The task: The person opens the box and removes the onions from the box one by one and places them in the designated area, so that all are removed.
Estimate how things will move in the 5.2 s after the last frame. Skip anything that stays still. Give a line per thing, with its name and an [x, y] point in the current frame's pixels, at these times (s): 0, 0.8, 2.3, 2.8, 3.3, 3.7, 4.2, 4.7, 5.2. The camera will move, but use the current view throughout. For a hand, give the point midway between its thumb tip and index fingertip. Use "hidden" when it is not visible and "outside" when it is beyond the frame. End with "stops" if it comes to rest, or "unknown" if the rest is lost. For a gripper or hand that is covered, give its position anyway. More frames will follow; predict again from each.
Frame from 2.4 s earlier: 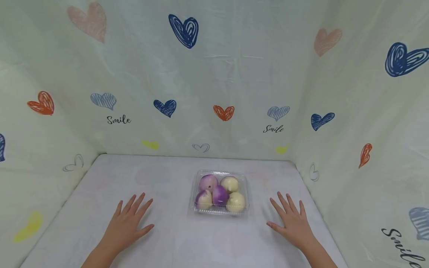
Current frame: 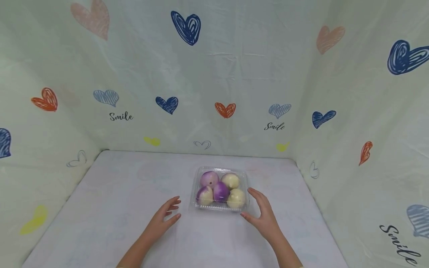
clear plastic clamshell box: [221, 191] [221, 191] [229, 196] stops
peeled white onion: [236, 199] [236, 199] [245, 197] stops
deep purple onion: [221, 192] [221, 192] [230, 197] stops
left hand: [177, 207] [188, 208] [205, 222] [203, 220] [206, 221] [206, 222] stops
right hand: [243, 203] [217, 216] [213, 228] [212, 229] stops

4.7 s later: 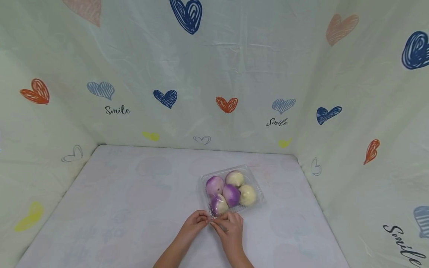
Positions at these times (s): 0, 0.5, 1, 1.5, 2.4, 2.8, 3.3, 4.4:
clear plastic clamshell box: [231, 193] [229, 193] [228, 191] [225, 191] [225, 193] [219, 192] [210, 191] [195, 189]
peeled white onion: [247, 195] [246, 194] [244, 193] [242, 194] [242, 196] [235, 199] [225, 200] [209, 202]
deep purple onion: [231, 195] [230, 194] [229, 194] [226, 194] [225, 195] [219, 194] [209, 192] [194, 190]
left hand: [207, 221] [207, 222] [206, 220] [203, 222] [199, 218] [187, 213] [174, 206] [157, 196]
right hand: [208, 226] [209, 225] [207, 223] [206, 222] [201, 222] [209, 221] [217, 219] [215, 221]

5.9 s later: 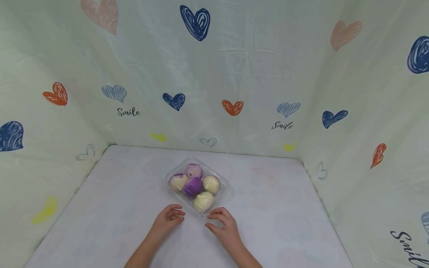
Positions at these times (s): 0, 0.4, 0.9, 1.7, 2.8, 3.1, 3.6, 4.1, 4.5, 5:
left hand: [179, 215] [185, 220] [189, 223] [190, 219] [190, 216] [190, 216] [190, 217] [190, 218] [191, 217] [184, 217]
right hand: [204, 225] [200, 226] [197, 227] [196, 224] [195, 221] [195, 221] [195, 221] [195, 222] [195, 221] [198, 222]

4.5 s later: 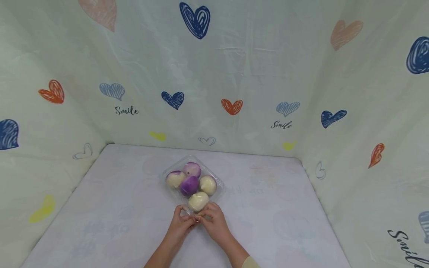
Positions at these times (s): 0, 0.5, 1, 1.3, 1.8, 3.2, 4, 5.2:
clear plastic clamshell box: [192, 186] [190, 189] [186, 193] [183, 196] [182, 198] [182, 201] [182, 203] [179, 205]
peeled white onion: [198, 202] [198, 204] [197, 208] [195, 210] [195, 211] [197, 214] stops
deep purple onion: [190, 186] [188, 189] [185, 194] [182, 197] [181, 198] [181, 205] [181, 206] [178, 209]
left hand: [190, 217] [183, 216] [161, 210] [150, 208] [151, 202] [153, 212] [153, 215] [151, 218]
right hand: [194, 220] [197, 222] [199, 224] [200, 224] [205, 211] [216, 168] [213, 157] [205, 164]

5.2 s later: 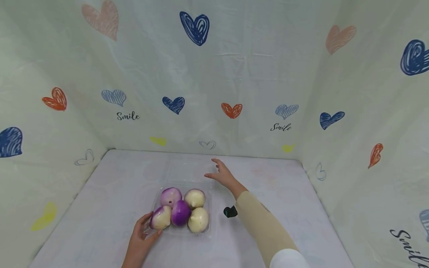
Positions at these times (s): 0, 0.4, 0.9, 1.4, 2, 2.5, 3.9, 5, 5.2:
peeled white onion: [198, 220] [198, 220] [198, 220] [198, 220] [198, 220] [199, 220] [217, 192] [224, 189] [223, 189]
right hand: [206, 168] [207, 168] [203, 178] [198, 199] [196, 219] [196, 223] [217, 194] [224, 191] [223, 192]

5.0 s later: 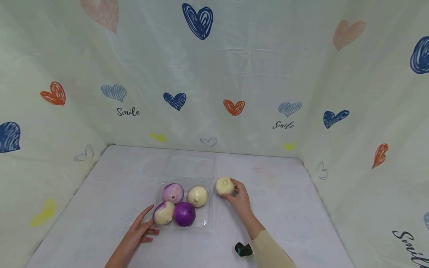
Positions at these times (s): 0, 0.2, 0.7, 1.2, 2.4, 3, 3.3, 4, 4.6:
deep purple onion: [184, 214] [184, 214] [184, 214] [184, 214] [184, 214] [184, 214] [184, 213] [184, 214] [190, 206]
right hand: [225, 189] [224, 189] [224, 190] [225, 188] [196, 196] [184, 212] [182, 216] [181, 218] [186, 210]

